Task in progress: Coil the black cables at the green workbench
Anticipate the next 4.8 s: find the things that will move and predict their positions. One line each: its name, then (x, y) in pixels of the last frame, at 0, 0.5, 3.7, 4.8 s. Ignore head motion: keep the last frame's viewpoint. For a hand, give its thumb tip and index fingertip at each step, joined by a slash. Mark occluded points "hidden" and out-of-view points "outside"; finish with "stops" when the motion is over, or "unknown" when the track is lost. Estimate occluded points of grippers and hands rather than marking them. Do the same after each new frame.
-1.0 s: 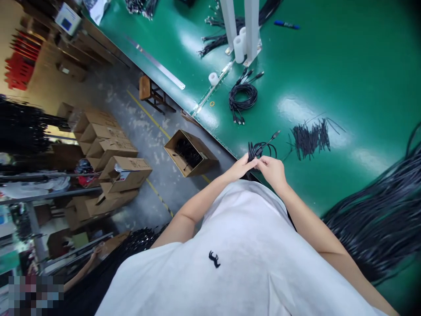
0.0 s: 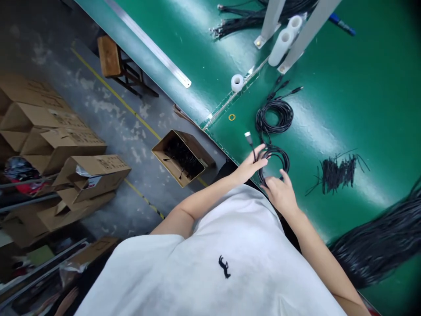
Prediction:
coiled black cable: (273, 166) (290, 147) hidden (228, 251)
smartphone: hidden hidden (169, 239) (182, 246)
left hand: (265, 159)/(265, 144) (265, 161)/(267, 155) (145, 247)/(169, 224) (161, 241)/(189, 217)
right hand: (263, 184)/(263, 183) (305, 158)/(294, 157) (195, 242)/(191, 232) (166, 279)/(160, 233)

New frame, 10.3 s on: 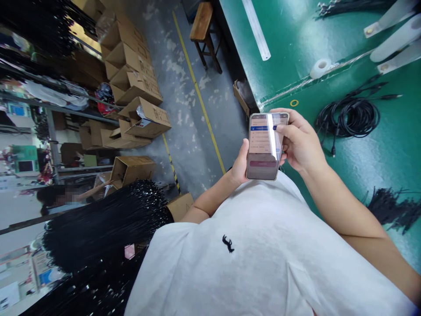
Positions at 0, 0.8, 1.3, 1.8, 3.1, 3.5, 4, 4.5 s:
smartphone: (266, 146) (260, 142) (260, 142) (261, 143) (254, 133) (242, 134) (245, 117) (252, 104)
left hand: (243, 139)/(275, 137) (238, 135)/(265, 132) (237, 135)/(267, 132) (238, 135)/(269, 132) (238, 130)/(265, 127) (232, 131)/(248, 127) (236, 114)/(250, 112) (243, 98)/(258, 101)
right hand: (274, 128)/(270, 114) (269, 144)/(268, 118) (273, 143)/(268, 119) (273, 139)/(267, 120) (265, 112)/(257, 114) (278, 111)/(277, 113) (286, 120)/(284, 124) (287, 129)/(285, 132)

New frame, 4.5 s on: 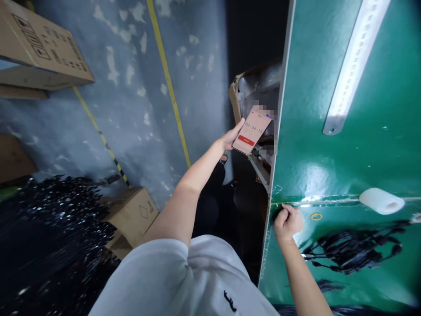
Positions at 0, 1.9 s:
smartphone: (252, 131) (271, 104)
left hand: (242, 116)/(260, 125) (253, 117)/(257, 112)

